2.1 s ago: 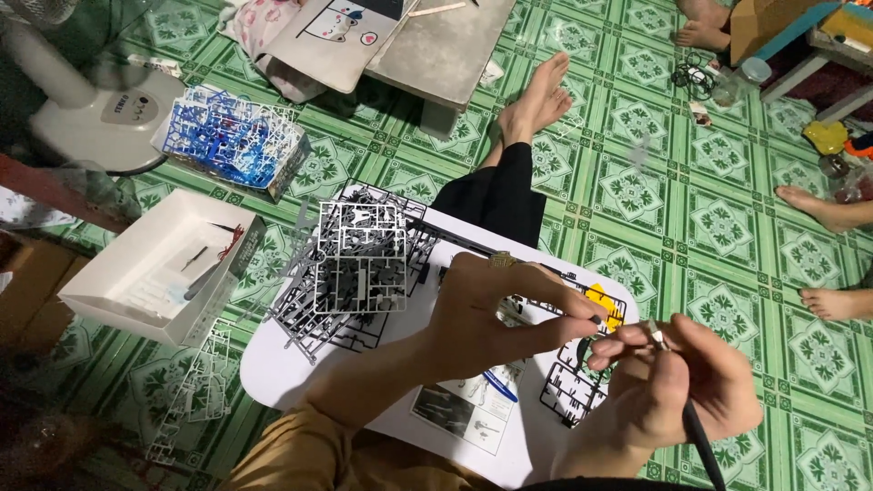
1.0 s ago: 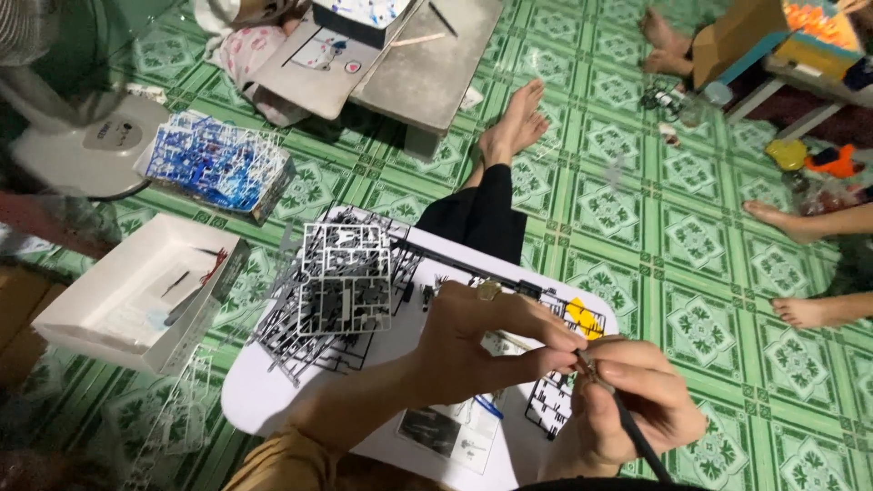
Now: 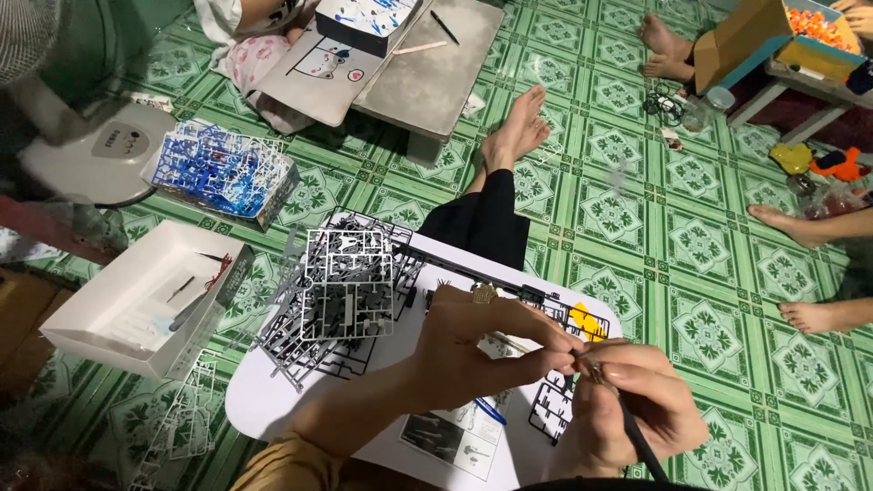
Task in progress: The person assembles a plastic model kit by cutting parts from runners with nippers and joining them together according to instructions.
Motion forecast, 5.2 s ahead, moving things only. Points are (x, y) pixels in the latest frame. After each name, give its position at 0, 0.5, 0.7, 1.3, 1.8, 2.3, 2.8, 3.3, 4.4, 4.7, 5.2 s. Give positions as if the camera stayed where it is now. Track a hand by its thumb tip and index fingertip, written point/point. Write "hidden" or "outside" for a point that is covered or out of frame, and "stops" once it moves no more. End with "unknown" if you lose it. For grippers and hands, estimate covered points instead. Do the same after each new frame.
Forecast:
black hobby knife: (630, 426) (651, 422) (649, 424) (642, 431) (640, 429) (640, 430) (639, 429) (641, 431) (660, 429) (643, 439) (635, 441)
left hand: (560, 368)/(564, 348) (560, 377)/(566, 351) (560, 370)/(565, 346) (558, 371)/(565, 350) (558, 372)/(565, 351) (560, 375)/(565, 350) (563, 377)/(569, 351) (562, 375)/(568, 356) (559, 383)/(565, 360) stops
right hand: (599, 390)/(617, 375) (619, 393)/(614, 368) (618, 385)/(616, 366) (614, 390)/(618, 372) (616, 387)/(616, 366) (616, 389)/(619, 370) (617, 390)/(619, 370) (622, 396)/(623, 373) (631, 395)/(633, 384) (631, 407)/(623, 388) (624, 411)/(617, 388)

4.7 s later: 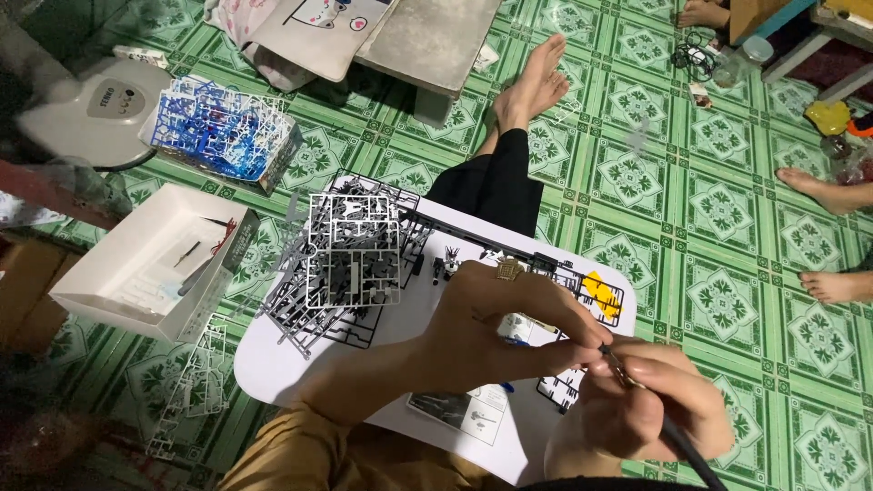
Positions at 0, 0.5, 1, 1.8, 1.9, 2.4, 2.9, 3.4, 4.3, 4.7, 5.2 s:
black hobby knife: (666, 426) (658, 427) (653, 417) (650, 402) (650, 403) (649, 425) (656, 416) (644, 410) (637, 404) (639, 403) (656, 403)
small dark plastic model part: (603, 349) (605, 348) (604, 347) (600, 339) (599, 338) (595, 336) (593, 331) stops
left hand: (579, 369)/(582, 345) (584, 368)/(587, 344) (582, 365)/(586, 352) (578, 357)/(583, 334) (581, 355)/(585, 333) (583, 354)/(587, 330) (570, 353)/(585, 321) (571, 355)/(587, 328) (568, 349)/(586, 327) (569, 342)/(589, 325) (573, 349)/(583, 324)
right hand: (654, 391)/(646, 370) (647, 396)/(639, 370) (636, 387)/(630, 361) (603, 346)/(629, 349) (604, 350)/(631, 352) (633, 400)/(633, 359) (626, 384)/(650, 364) (610, 387)/(636, 365) (600, 379)/(626, 360) (602, 369)/(626, 347) (632, 362)/(638, 339)

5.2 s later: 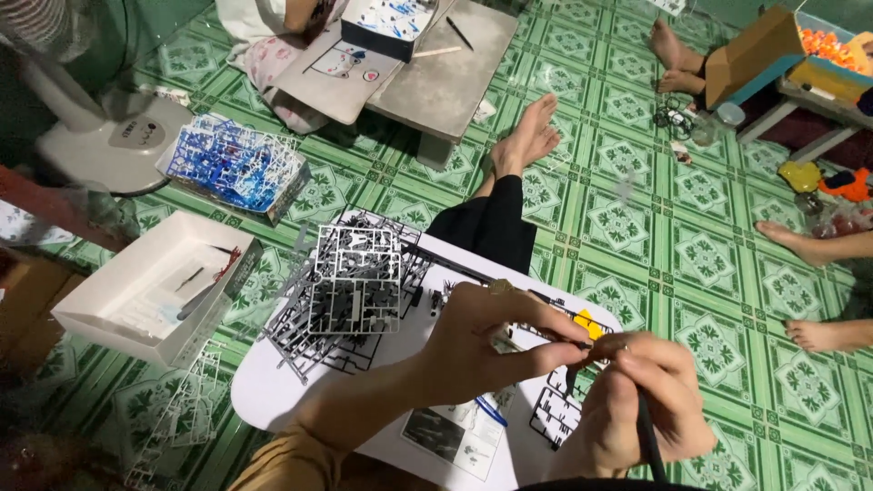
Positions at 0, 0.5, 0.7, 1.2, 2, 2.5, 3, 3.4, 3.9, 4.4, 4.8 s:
black hobby knife: (645, 420) (630, 411) (630, 410) (630, 411) (637, 433) (627, 423) (632, 420) (636, 422) (635, 424) (632, 423) (628, 424)
small dark plastic model part: (584, 346) (593, 360) (591, 363) (593, 366) (577, 342) (581, 343) stops
left hand: (568, 364)/(577, 341) (574, 376)/(585, 352) (570, 377)/(580, 354) (574, 373)/(578, 364) (559, 358)/(557, 338) (559, 352)/(577, 334) (561, 362)/(578, 344) (565, 365)/(581, 340) (567, 364)/(581, 342) (567, 362)/(579, 346) (565, 371)/(575, 346)
right hand: (622, 380)/(627, 360) (600, 372)/(610, 357) (600, 374)/(609, 357) (602, 378)/(602, 361) (632, 381)/(636, 363) (602, 404)/(621, 376) (601, 390)/(626, 369) (604, 387)/(625, 367) (603, 389)/(623, 368) (600, 386)/(622, 369) (597, 384)/(615, 368)

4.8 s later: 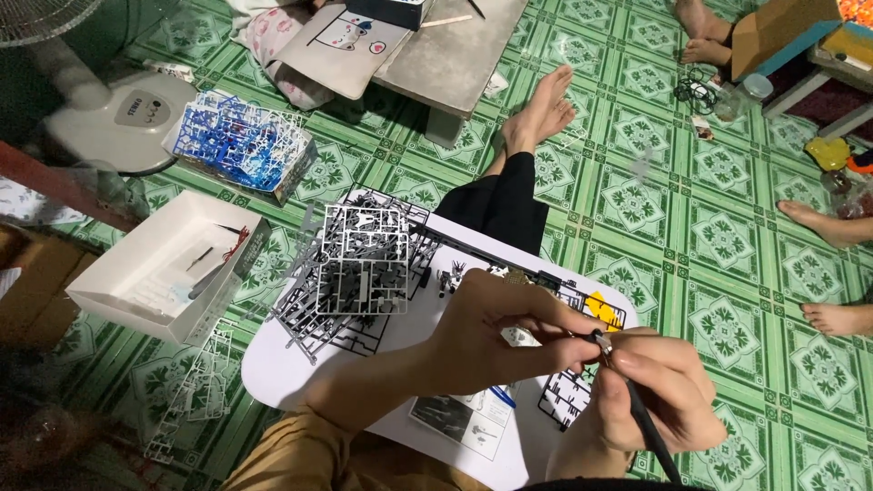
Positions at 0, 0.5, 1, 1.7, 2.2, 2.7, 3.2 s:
black hobby knife: (641, 415) (642, 414) (692, 420) (676, 418) (674, 420) stops
small dark plastic model part: (596, 337) (599, 339) (601, 345) (598, 346) (595, 345) (593, 345) (592, 355)
right hand: (609, 373)/(629, 357) (611, 370)/(632, 353) (666, 385)/(659, 362) (645, 380)/(645, 362) (633, 381)/(638, 359) (634, 382)/(634, 357) (646, 395)/(633, 375)

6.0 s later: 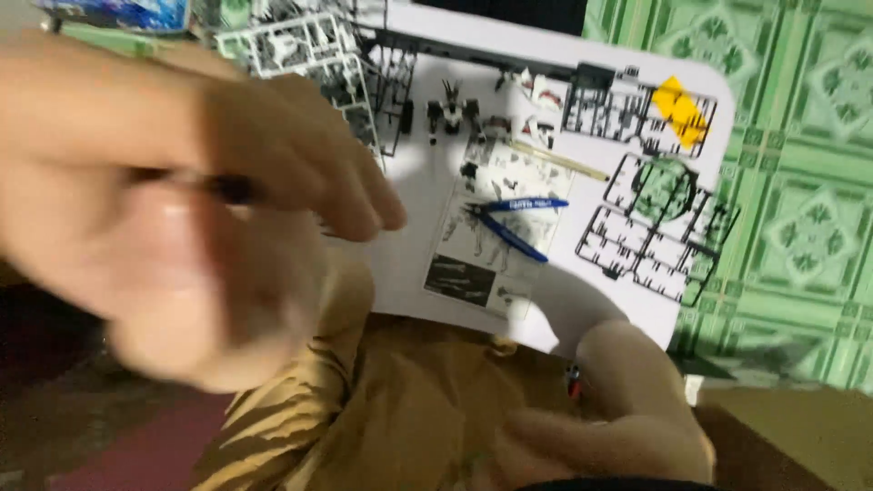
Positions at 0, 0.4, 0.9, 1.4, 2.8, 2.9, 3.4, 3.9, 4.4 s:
small dark plastic model part: hidden (441, 194) (449, 201) (453, 205) (467, 216) (467, 214) (471, 210) (486, 218) (473, 206)
tiny dark plastic piece: hidden hidden hidden hidden hidden hidden (516, 221) (529, 233) (549, 221)
right hand: (585, 419)/(593, 442) (632, 212)/(636, 175) (593, 205)/(579, 181) (528, 203)/(532, 202) (512, 212)/(514, 210) (514, 212)/(514, 210) (519, 221)/(518, 217) (537, 234)/(537, 223) (558, 221)/(556, 212)

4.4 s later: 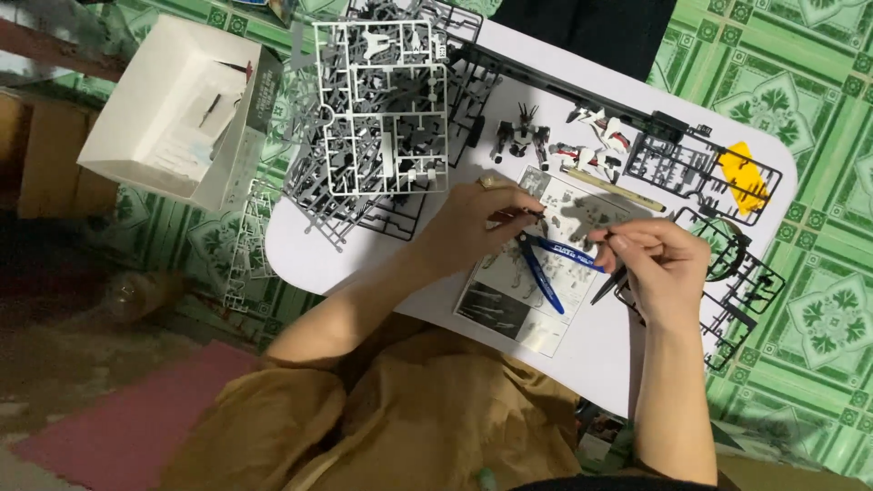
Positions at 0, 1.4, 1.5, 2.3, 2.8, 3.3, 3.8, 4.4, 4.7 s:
small dark plastic model part: (537, 214) (519, 231) (515, 240) (510, 248) (510, 247) (507, 246) (493, 255) (515, 317) (524, 344)
blue-handled nippers: (552, 263) (542, 271) (536, 266) (735, 263) (700, 231) (719, 210) stops
printed instruction sheet: (540, 267) (540, 267) (540, 267) (540, 267) (540, 267) (540, 267) (522, 273) (643, 297) (664, 332)
left hand: (530, 218)/(539, 209) (512, 235)/(520, 224) (508, 242)/(516, 233) (504, 250)/(510, 236) (500, 255)/(508, 240) (498, 250)/(506, 241) (486, 252)/(496, 247) (502, 322)/(513, 308) (506, 347)/(519, 338)
right hand: (617, 238)/(617, 228) (544, 274)/(561, 242) (534, 282)/(559, 245) (752, 238)/(741, 249) (712, 198)/(749, 209) (690, 257)/(663, 236) (571, 236)/(607, 214) (756, 291)/(804, 264) (808, 322)/outside

